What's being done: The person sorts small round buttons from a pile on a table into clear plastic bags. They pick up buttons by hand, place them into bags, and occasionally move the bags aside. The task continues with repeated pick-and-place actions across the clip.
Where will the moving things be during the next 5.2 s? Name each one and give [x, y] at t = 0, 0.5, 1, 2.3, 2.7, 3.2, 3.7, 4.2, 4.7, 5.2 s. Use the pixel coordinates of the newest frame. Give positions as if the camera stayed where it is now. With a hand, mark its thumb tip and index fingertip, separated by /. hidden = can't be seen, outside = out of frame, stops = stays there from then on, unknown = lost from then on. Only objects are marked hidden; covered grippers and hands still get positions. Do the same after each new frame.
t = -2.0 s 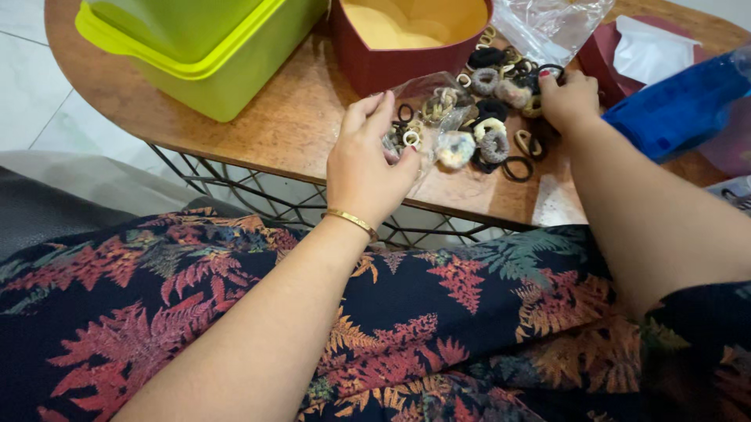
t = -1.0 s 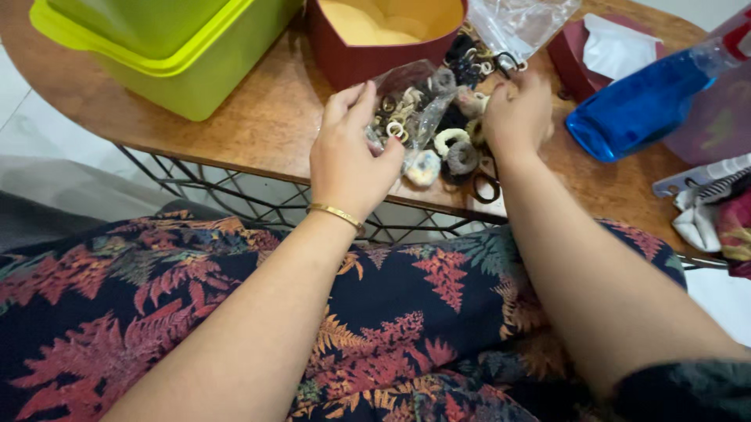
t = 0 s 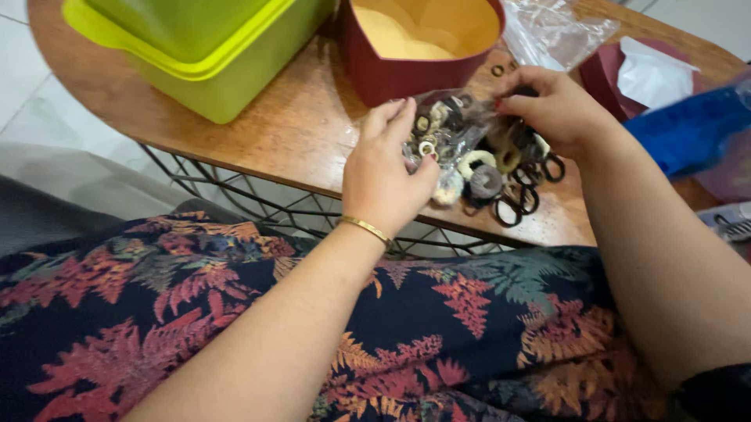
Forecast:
clear plastic bag of small hair ties: [437, 129] [444, 128] [444, 130] [449, 140] [439, 140] [441, 124] [457, 123] [458, 125] [432, 124] [429, 118]
left hand: [430, 159]/[414, 102] [430, 162]/[415, 104] [431, 162]/[416, 104] [437, 169]/[420, 109] [444, 169]/[425, 107] [444, 150]/[418, 92] [389, 99]/[398, 112] [374, 96]/[373, 101] [412, 135]/[384, 103] [398, 132]/[387, 115]
right hand: [501, 108]/[498, 99] [544, 119]/[545, 101] [540, 128]/[540, 121] [525, 125]/[521, 118] [467, 119]/[462, 105] [490, 172]/[478, 147] [523, 148]/[532, 155] [532, 153]/[543, 161] [484, 189]/[478, 162] [524, 186]/[536, 165]

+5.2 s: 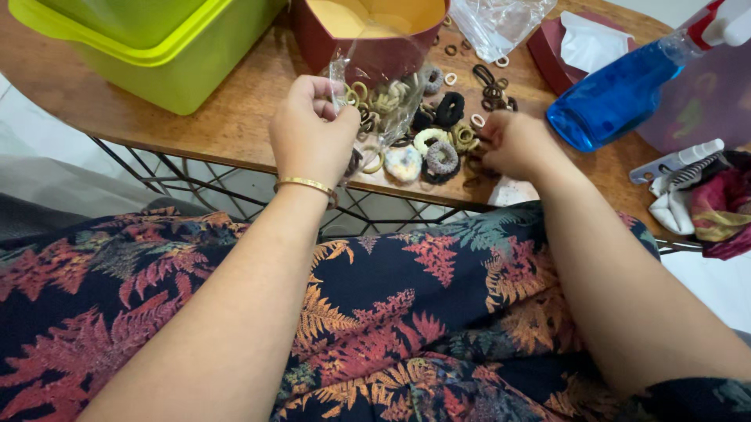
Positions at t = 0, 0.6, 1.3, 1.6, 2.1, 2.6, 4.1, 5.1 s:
clear plastic bag of small hair ties: [378, 94] [382, 96] [383, 94] [393, 97] [402, 105] [375, 92] [354, 81] [346, 85]
olive ribbed scrunchie: [392, 96] [392, 96] [392, 96] hidden hidden hidden hidden [420, 69]
left hand: [349, 110]/[337, 94] [354, 111]/[344, 91] [359, 113]/[347, 92] [365, 117]/[354, 93] [379, 124]/[368, 96] [349, 98]/[336, 86] [327, 84]/[310, 72] [322, 82]/[302, 70]
right hand: [480, 159]/[489, 138] [529, 128]/[539, 107] [483, 121]/[485, 104] [477, 121]/[474, 114] [485, 46]/[489, 36] [485, 38]/[476, 21] [457, 101]/[462, 84] [438, 80]/[449, 71]

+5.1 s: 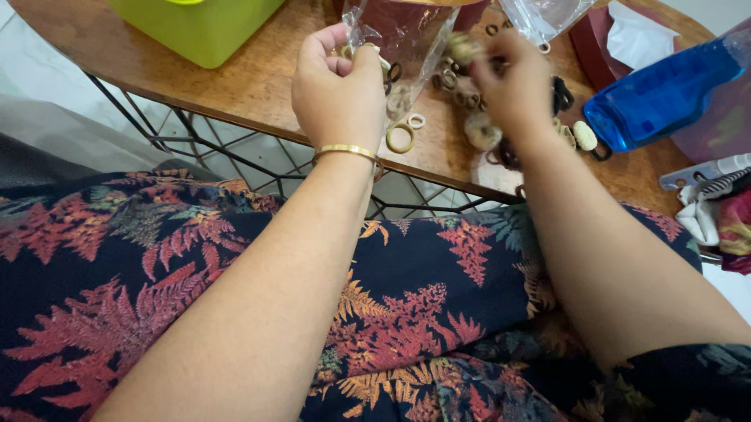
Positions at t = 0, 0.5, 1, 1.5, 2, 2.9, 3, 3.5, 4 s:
clear plastic bag of small hair ties: [393, 56] [394, 56] [398, 54] [406, 79] [406, 66] [408, 64] [404, 62] [403, 66] [398, 65]
olive ribbed scrunchie: [465, 49] [496, 61] [529, 73] stops
left hand: [369, 50]/[347, 35] [370, 53]/[348, 38] [376, 59]/[356, 44] [389, 73]/[376, 57] [385, 71]/[372, 56] [388, 72]/[373, 58] [382, 69]/[366, 54] [377, 69]/[359, 51] [377, 68]/[357, 50]
right hand: [478, 63]/[491, 55] [468, 73]/[477, 64] [460, 80]/[454, 77] [429, 41]/[430, 22] [480, 102]/[494, 79] [468, 11]/outside [502, 3]/outside [468, 96]/[461, 87] [487, 54]/[490, 59]

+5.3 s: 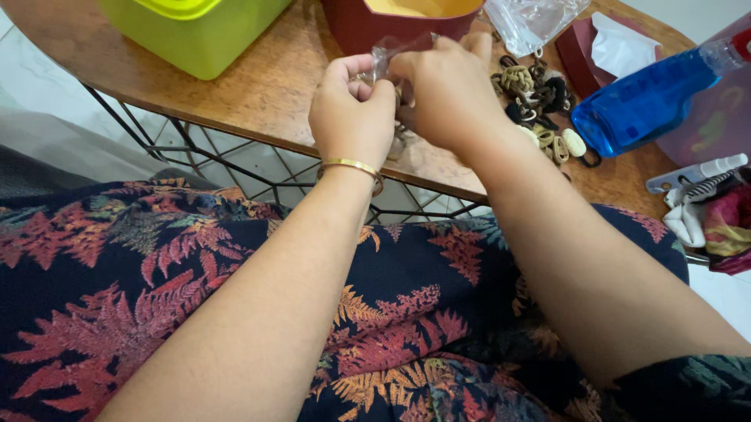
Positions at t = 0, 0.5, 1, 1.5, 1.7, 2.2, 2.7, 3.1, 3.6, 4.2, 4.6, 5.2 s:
clear plastic bag of small hair ties: [385, 73] [395, 77] [395, 75] [393, 73] [393, 69] [393, 68] [392, 72] [394, 77] [404, 75] [374, 68] [355, 69] [383, 95]
clear zip-lock bag: [534, 21] [534, 21] [534, 21] [534, 21] [534, 21] [534, 21] [534, 21] [534, 21] [534, 21] [534, 21] [534, 21] [585, 24]
left hand: [383, 85]/[370, 66] [380, 86]/[363, 67] [378, 83]/[359, 64] [371, 76]/[354, 57] [366, 71]/[350, 52] [370, 72]/[352, 53] [375, 83]/[361, 64] [384, 88]/[371, 70] [386, 86]/[373, 66] [360, 83]/[346, 64] [333, 60]/[311, 32] [520, 69]/[480, 46]
right hand: [401, 107]/[397, 90] [512, 42]/[511, 34] [560, 91]/[561, 82] [534, 78]/[542, 65] [427, 130]/[413, 104] [486, 86]/[483, 83] [483, 107]/[492, 108] [470, 52]/[478, 51] [535, 181]/[549, 178] [494, 52]/[505, 42] [492, 53]/[504, 50] [501, 118]/[545, 65]

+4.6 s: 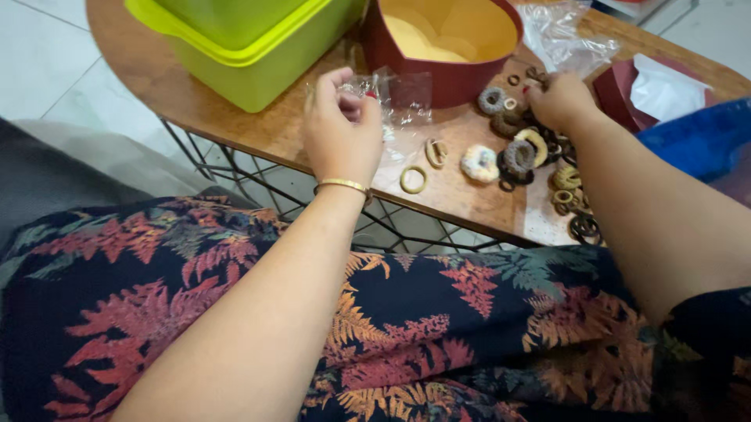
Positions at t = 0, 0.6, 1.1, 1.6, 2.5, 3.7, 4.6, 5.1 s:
clear plastic bag of small hair ties: [385, 108] [412, 145] stops
clear zip-lock bag: [566, 41] [575, 82] [575, 108] [523, 149] [551, 141] [543, 133] [558, 162] [564, 140]
fluffy pastel scrunchie: [480, 164] hidden hidden hidden outside [546, 139] [550, 179] [562, 171]
fuzzy grey scrunchie: [519, 156] hidden hidden hidden hidden [560, 107] hidden hidden
fluffy cream scrunchie: [532, 144] [532, 144] [532, 144] [532, 144] hidden hidden [540, 144] [578, 112]
left hand: [367, 99]/[349, 74] [537, 114]/[501, 91] [510, 159]/[499, 168] [448, 135]/[436, 144] [478, 153]/[494, 133] [482, 147]/[497, 102] [481, 172]/[503, 135] [499, 162]/[515, 124]
right hand: [529, 88]/[541, 85] [518, 159]/[561, 111] [521, 155]/[519, 143] [517, 147]/[498, 161] [597, 145]/[606, 113] [572, 124]/[580, 119] [531, 161]/[542, 151] [566, 163]/[565, 154]

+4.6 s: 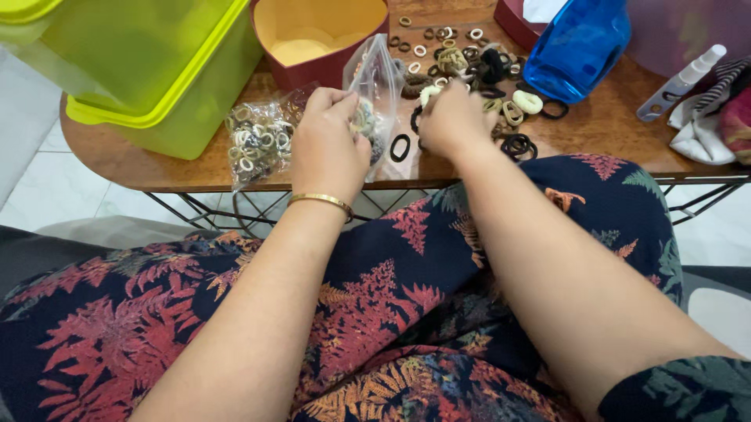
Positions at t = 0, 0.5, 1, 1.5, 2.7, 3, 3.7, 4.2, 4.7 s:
clear zip-lock bag: [373, 100] [367, 81] [376, 62] [334, 58] [302, 75] [332, 89] [334, 64] [329, 77] [340, 85]
fluffy pastel scrunchie: [365, 115] [367, 104] [378, 70] hidden hidden hidden hidden hidden hidden
fluffy cream scrunchie: [431, 95] [383, 55] [362, 76] hidden hidden hidden hidden hidden hidden
black braided hair tie: [417, 120] [417, 120] [417, 120] [417, 120] [342, 83] [348, 74] [364, 52] [353, 101] [356, 116]
left hand: [356, 135]/[357, 99] [366, 122]/[362, 87] [350, 90]/[349, 29] [310, 86]/[309, 24] [290, 104]/[277, 46] [328, 136]/[327, 89] [361, 119]/[362, 73] [352, 119]/[349, 78] [353, 125]/[348, 79]
right hand: [431, 112]/[439, 100] [404, 99]/[398, 92] [386, 105]/[383, 99] [349, 180]/[337, 148] [348, 135]/[338, 119] [357, 135]/[358, 124] [369, 84]/[376, 66] [365, 109]/[355, 83] [455, 28]/[465, 20]

